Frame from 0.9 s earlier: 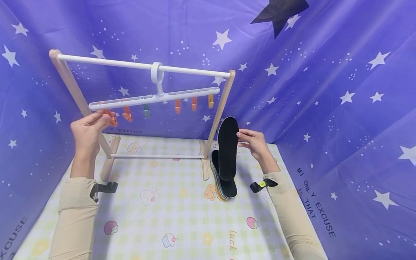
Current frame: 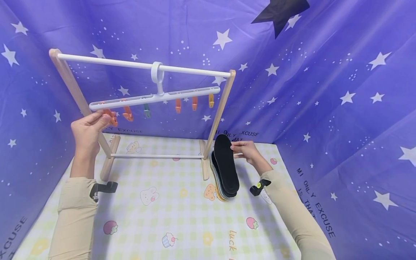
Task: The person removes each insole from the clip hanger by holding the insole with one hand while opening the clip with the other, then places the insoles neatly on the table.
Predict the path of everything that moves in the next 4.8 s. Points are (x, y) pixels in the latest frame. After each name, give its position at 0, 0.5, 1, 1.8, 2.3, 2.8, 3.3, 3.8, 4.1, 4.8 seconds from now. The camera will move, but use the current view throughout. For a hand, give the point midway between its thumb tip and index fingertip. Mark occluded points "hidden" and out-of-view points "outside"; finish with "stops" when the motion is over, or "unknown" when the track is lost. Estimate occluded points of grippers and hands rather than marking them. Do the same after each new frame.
left hand: (114, 111) (114, 111) (114, 111) (114, 111) (114, 111) (115, 112) (116, 113) (116, 112) (113, 110) (103, 103)
right hand: (236, 146) (234, 150) (233, 151) (231, 154) (230, 155) (230, 157) (231, 158) (231, 158) (231, 158) (231, 153)

